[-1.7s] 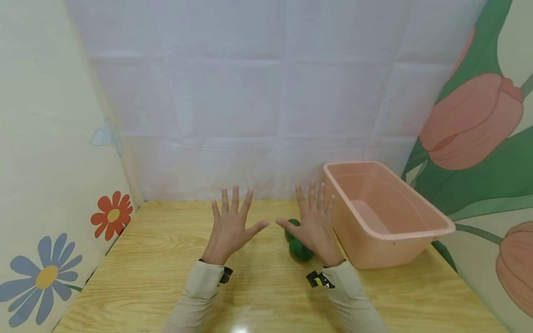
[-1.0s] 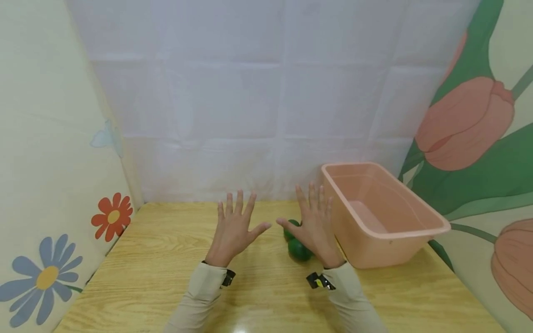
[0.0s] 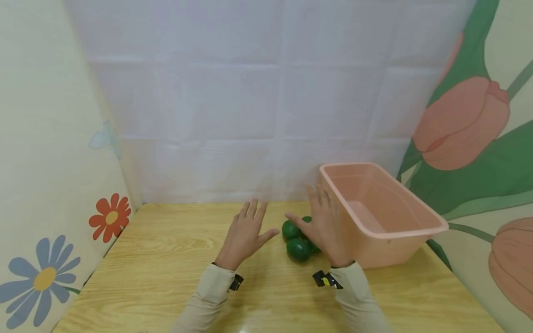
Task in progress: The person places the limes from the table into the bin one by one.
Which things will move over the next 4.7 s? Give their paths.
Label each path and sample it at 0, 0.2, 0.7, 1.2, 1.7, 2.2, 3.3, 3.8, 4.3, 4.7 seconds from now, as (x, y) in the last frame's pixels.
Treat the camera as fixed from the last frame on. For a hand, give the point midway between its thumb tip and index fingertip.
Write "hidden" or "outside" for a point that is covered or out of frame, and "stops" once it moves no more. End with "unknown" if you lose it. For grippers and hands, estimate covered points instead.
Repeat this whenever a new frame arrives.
left hand: (276, 217) (279, 217) (285, 220) (293, 225) (303, 233) (307, 237) (309, 244) (311, 246) (312, 252) (312, 255)
right hand: (302, 200) (306, 200) (310, 198) (317, 198) (324, 199) (332, 200) (353, 197) (361, 193) (371, 194) (380, 194)

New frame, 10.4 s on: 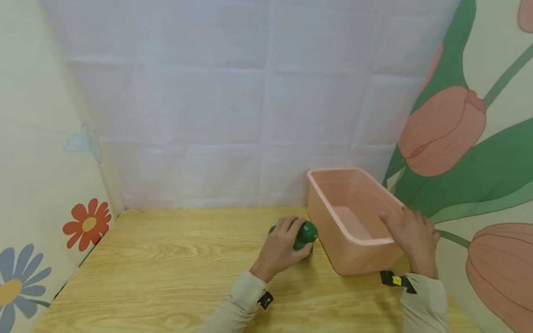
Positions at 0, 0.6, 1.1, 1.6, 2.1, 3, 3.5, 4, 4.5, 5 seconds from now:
green lime: (306, 232) (310, 228) (314, 227) (319, 226) (325, 224) (332, 222) (336, 223) (338, 221) (341, 219) (348, 213)
left hand: (313, 233) (318, 230) (322, 229) (327, 229) (332, 227) (334, 240) (338, 241) (341, 241) (344, 237) (351, 232)

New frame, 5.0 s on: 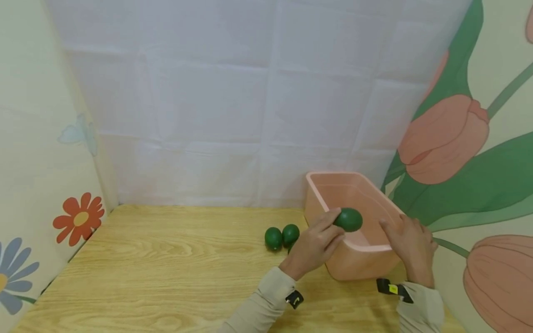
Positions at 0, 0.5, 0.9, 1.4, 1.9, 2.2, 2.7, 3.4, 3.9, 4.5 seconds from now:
green lime: (348, 219) (364, 243) (364, 243) hidden hidden hidden hidden hidden hidden hidden
left hand: (349, 238) (348, 241) (349, 244) (348, 244) (346, 242) (344, 241) (336, 237) (324, 236) (319, 235) (314, 233)

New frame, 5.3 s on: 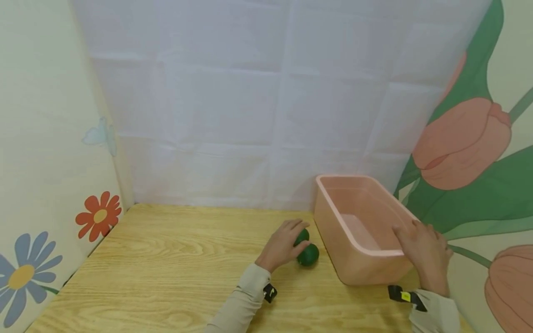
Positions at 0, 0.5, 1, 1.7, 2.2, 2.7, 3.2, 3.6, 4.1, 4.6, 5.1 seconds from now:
left hand: (315, 235) (311, 234) (305, 234) (300, 235) (297, 237) stops

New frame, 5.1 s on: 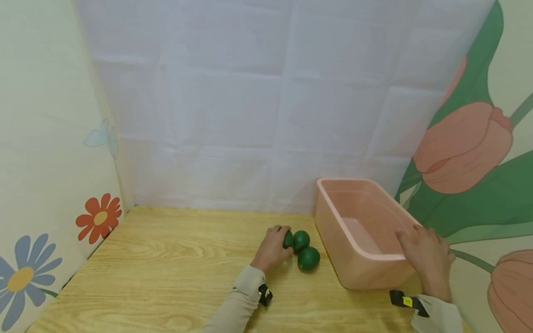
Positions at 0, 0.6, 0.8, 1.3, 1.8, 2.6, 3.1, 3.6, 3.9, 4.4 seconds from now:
green lime: (286, 239) (287, 237) (289, 237) (291, 237) (292, 236) (297, 235) (300, 236) (302, 237) stops
left hand: (295, 240) (297, 237) (298, 237) (301, 237) (304, 236) (308, 236) (311, 237) (314, 237) stops

